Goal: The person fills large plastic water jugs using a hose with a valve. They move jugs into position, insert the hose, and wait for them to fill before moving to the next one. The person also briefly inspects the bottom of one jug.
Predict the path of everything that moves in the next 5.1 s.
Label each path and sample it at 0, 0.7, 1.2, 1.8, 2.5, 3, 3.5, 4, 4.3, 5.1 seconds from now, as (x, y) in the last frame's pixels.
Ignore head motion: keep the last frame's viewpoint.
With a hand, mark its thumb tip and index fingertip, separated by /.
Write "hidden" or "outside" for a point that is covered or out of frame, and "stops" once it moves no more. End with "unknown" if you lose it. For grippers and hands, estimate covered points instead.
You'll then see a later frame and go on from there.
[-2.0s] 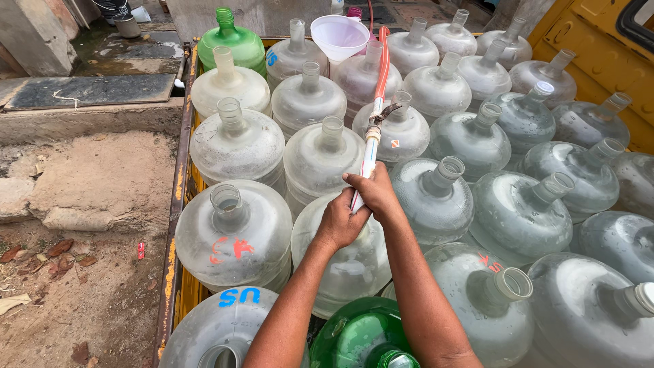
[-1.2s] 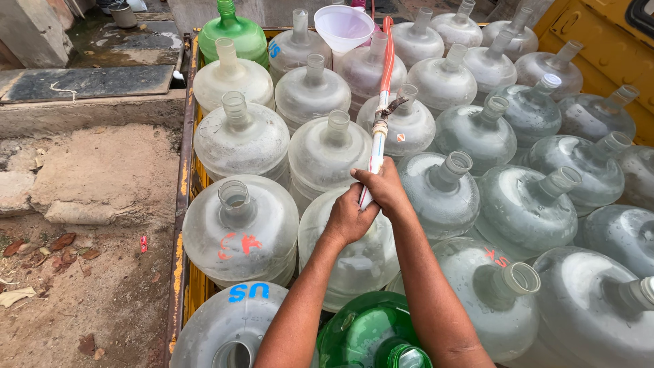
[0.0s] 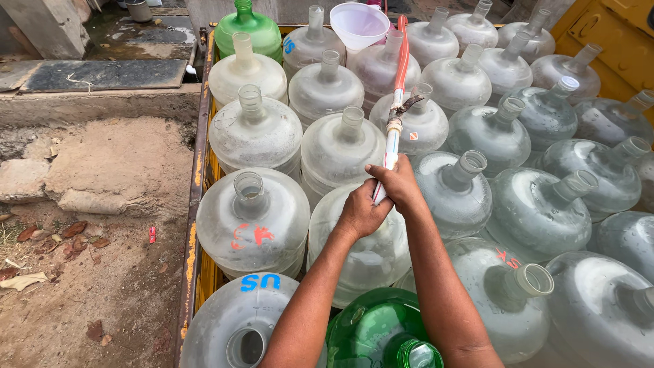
clear water jug with blue US lettering: (248, 327) (248, 327) (248, 327) (248, 327) (248, 327) (248, 327) (255, 334) (257, 320) outside (208, 305)
white and orange hose with valve: (394, 126) (394, 125) (394, 125) (394, 123) (397, 120) (399, 122) (397, 132) (451, 165) stops
left hand: (397, 194)/(387, 185) (392, 196)/(384, 189) (393, 195)/(384, 188) (392, 194)/(383, 188) (392, 193)/(383, 185) (357, 275)/(336, 246) (273, 310)/(226, 290) (262, 274)/(233, 266) outside (46, 346)/(58, 330)
right hand: (368, 165)/(384, 161) (368, 165)/(385, 160) (369, 166)/(384, 160) (367, 164)/(382, 160) (369, 163)/(383, 160) (369, 155)/(382, 157) (371, 172)/(401, 160) (405, 288)/(400, 251) (454, 312)/(437, 276) (353, 291)/(340, 231)

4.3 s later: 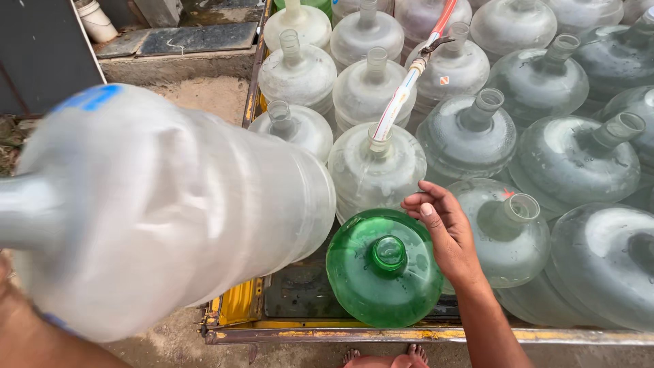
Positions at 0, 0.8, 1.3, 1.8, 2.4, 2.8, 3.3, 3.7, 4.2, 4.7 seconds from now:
clear water jug with blue US lettering: (179, 204) (256, 205) (240, 184) (247, 190) (265, 191) (268, 193) (263, 198) (262, 196) (259, 199) (275, 167)
left hand: (173, 180)/(140, 163) (160, 196)/(167, 193) (159, 197)/(176, 195) (132, 199)/(146, 198) (207, 125)/(213, 136) (229, 120)/(232, 130) (227, 119)/(231, 129) (221, 119)/(225, 130) (192, 192)/(188, 152) (234, 88)/(252, 92)
right hand: (426, 208)/(421, 184) (341, 175)/(346, 142) (325, 183)/(331, 143) (316, 186)/(326, 165) (327, 192)/(340, 177) (337, 186)/(338, 191) (333, 188)/(341, 189) (333, 184)/(334, 174) (338, 179)/(326, 191) (356, 183)/(345, 190)

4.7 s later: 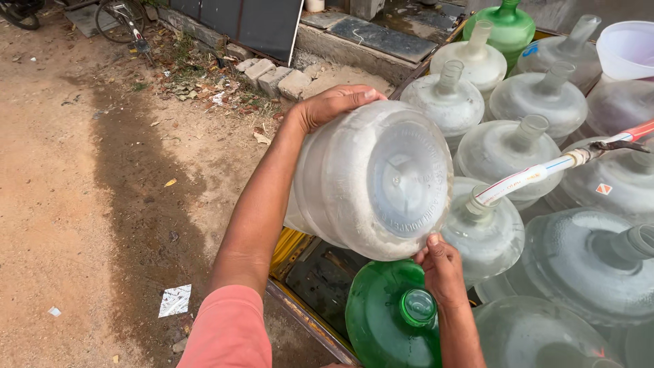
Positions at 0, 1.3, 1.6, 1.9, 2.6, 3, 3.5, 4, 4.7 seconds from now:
clear water jug with blue US lettering: (366, 180) (345, 163) (342, 160) (338, 158) (350, 181) (354, 205) (345, 244) (341, 242) (352, 235)
left hand: (374, 94)/(387, 105) (319, 92)/(347, 78) (318, 87)/(345, 74) (310, 83)/(338, 71) (333, 154)/(322, 103) (329, 233)/(291, 165) (324, 295)/(271, 225) (328, 305)/(266, 247) (328, 295)/(273, 251)
right hand: (438, 241)/(421, 240) (399, 221)/(391, 214) (402, 215)/(392, 215) (406, 211)/(392, 219) (421, 216)/(410, 223) (421, 195)/(428, 171) (403, 213)/(409, 179) (315, 301)/(293, 264) (399, 228)/(429, 181)

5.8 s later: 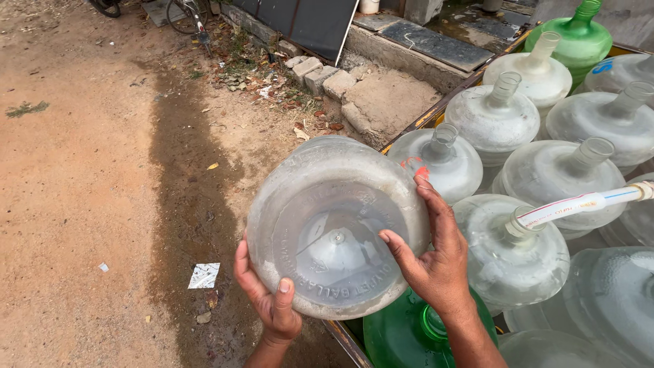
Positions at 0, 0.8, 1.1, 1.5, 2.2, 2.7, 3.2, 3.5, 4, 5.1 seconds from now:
clear water jug with blue US lettering: (337, 227) (389, 220) (392, 222) (394, 225) (384, 224) (380, 220) (378, 206) (371, 192) (275, 197) (356, 233)
left hand: (288, 279)/(241, 238) (327, 251)/(308, 225) (338, 256)/(322, 217) (363, 276)/(345, 203) (379, 263)/(360, 202) (311, 187)/(300, 163) (291, 175)/(304, 180) (282, 161)/(294, 161) (176, 176)/(168, 136) (411, 234)/(410, 204)
right hand: (384, 236)/(421, 189) (447, 230)/(475, 198) (451, 231)/(479, 202) (450, 233)/(479, 206) (453, 229)/(475, 206) (466, 215)/(483, 204) (432, 258)/(454, 225) (452, 260)/(465, 228) (422, 211)/(415, 203) (586, 228)/(582, 227)

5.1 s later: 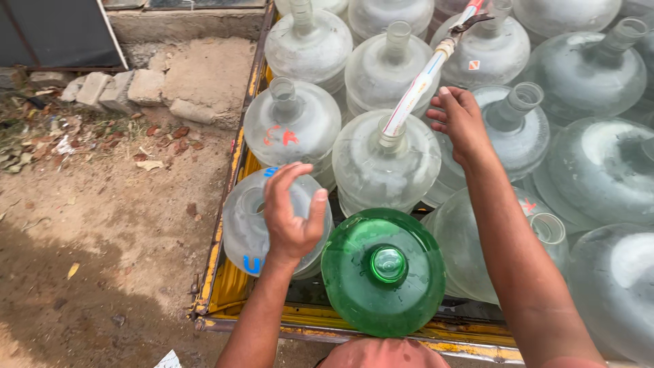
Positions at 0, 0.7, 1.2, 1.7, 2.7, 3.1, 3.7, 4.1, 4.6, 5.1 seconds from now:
white and orange hose with valve: (446, 48) (449, 27) (440, 25) stops
left hand: (321, 194)/(301, 169) (433, 120)/(426, 114) (428, 119)/(423, 118) (426, 120)/(425, 110) stops
right hand: (445, 92)/(442, 92) (423, 62)/(428, 70) (411, 69)/(422, 76) (411, 77)/(424, 75) (410, 78)/(421, 80) stops

